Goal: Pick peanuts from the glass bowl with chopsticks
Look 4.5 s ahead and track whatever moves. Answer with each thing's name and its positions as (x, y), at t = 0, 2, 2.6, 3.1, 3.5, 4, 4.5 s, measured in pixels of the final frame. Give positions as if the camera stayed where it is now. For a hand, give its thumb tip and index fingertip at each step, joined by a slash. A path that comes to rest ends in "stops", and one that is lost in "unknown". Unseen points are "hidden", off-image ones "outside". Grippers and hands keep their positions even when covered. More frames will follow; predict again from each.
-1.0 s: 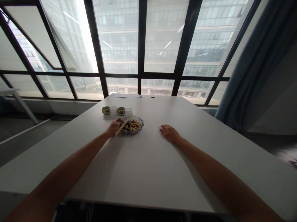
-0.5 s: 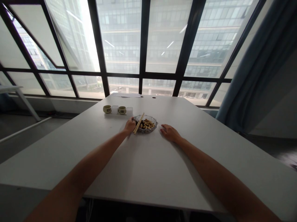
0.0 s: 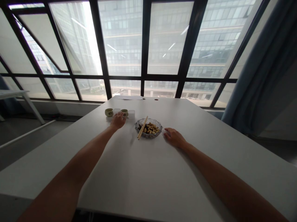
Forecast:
green ceramic teacup: (124, 113) (148, 115) (150, 114) (150, 115) (150, 115) (151, 114) hidden
small clear plastic cup: (116, 111) (142, 115) (143, 114) (143, 115) (142, 115) (142, 115) (143, 117)
small clear plastic cup: (132, 114) (155, 117) (157, 117) (158, 116) (164, 117) hidden hidden
left hand: (125, 117)/(125, 113) (144, 113)/(138, 115) (139, 116)/(141, 113) (139, 117)/(140, 114) (140, 115)/(140, 115) (139, 115)/(139, 115) (140, 118)/(141, 117)
right hand: (165, 133)/(164, 129) (164, 134)/(163, 129) (168, 130)/(164, 123) (162, 119)/(159, 120) (170, 118)/(165, 118) (157, 117)/(151, 114) unknown

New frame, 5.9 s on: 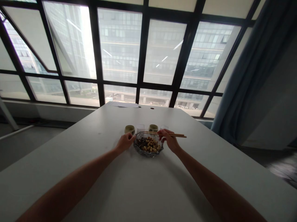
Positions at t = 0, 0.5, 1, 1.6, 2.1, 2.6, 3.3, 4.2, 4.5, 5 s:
wooden chopsticks: (165, 134) (168, 140) (169, 143) (166, 145) (166, 143) (168, 137) (169, 140) (169, 138) (169, 138) (152, 137)
left hand: (135, 136)/(132, 140) (134, 134)/(130, 139) (135, 135)/(130, 139) (135, 135)/(131, 139) (135, 135)/(131, 139) (130, 134)/(129, 128) stops
right hand: (161, 130)/(158, 134) (167, 135)/(166, 140) (166, 137)/(165, 145) (158, 143)/(161, 147) (159, 140)/(162, 145) (168, 132)/(168, 137) (169, 135)/(169, 141) (170, 133)/(169, 139) (170, 133)/(170, 139) (146, 135)/(149, 139)

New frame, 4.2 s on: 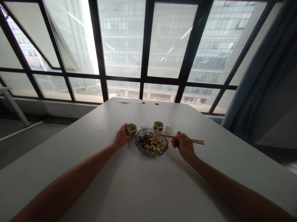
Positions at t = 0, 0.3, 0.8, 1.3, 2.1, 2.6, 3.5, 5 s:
wooden chopsticks: (177, 138) (177, 138) (158, 137) (160, 129) (169, 129) (174, 123) (177, 122) (147, 130)
right hand: (178, 132)/(177, 138) (178, 132)/(178, 138) (150, 134)/(154, 138) (154, 124)/(156, 131) (162, 126)/(165, 131) (172, 115)/(173, 122) (175, 114)/(176, 121) (141, 129)/(145, 133)

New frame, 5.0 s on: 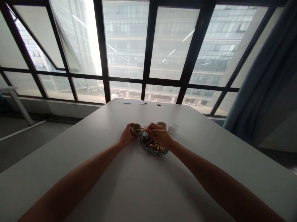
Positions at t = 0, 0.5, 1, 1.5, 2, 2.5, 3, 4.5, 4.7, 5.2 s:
wooden chopsticks: (152, 129) (167, 129) (173, 128) (172, 128) (171, 130) (171, 129) (170, 129) (178, 124) (180, 124) (185, 121)
green ceramic teacup: (135, 129) (136, 129) (136, 129) (136, 129) (136, 128) (137, 128) (136, 128) hidden (141, 127) (141, 127)
right hand: (147, 128)/(150, 132) (161, 123)/(161, 130) (165, 125)/(168, 131) (165, 125)/(167, 131) (163, 128)/(166, 133) (165, 125)/(167, 131) (164, 127)/(166, 131) (172, 120)/(174, 126) (174, 119)/(175, 125) (179, 116)/(180, 123)

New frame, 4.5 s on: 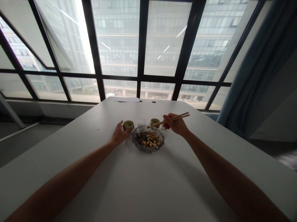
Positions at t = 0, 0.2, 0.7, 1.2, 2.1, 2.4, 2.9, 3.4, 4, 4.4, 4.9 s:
wooden chopsticks: (168, 120) (171, 120) (175, 117) (174, 117) (167, 123) (164, 125) (167, 121) (166, 123) stops
right hand: (163, 116)/(166, 123) (165, 115)/(167, 122) (170, 112)/(171, 119) (168, 113)/(168, 119) (163, 117)/(164, 124) (159, 120)/(161, 127) (163, 116)/(163, 123) (163, 118)/(162, 123) (163, 117)/(162, 123) (159, 120)/(162, 127) (160, 119)/(162, 125)

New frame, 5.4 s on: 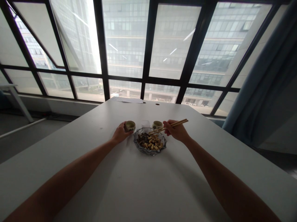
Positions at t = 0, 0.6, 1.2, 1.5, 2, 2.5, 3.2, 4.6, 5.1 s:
wooden chopsticks: (169, 126) (172, 124) (175, 122) (176, 121) (178, 122) (173, 125) (172, 126) (174, 122) (182, 119)
left hand: (133, 131)/(128, 122) (133, 133)/(128, 122) (131, 134)/(129, 122) (131, 134)/(129, 122) (131, 133)/(127, 122) (132, 132)/(127, 122) (132, 131)/(127, 122) (133, 131)/(127, 123) (154, 127)/(151, 116)
right hand: (163, 122)/(165, 129) (167, 118)/(167, 124) (172, 115)/(170, 121) (174, 114)/(172, 120) (173, 116)/(174, 123) (167, 121)/(169, 127) (166, 121)/(167, 129) (169, 117)/(170, 124) (178, 113)/(179, 121)

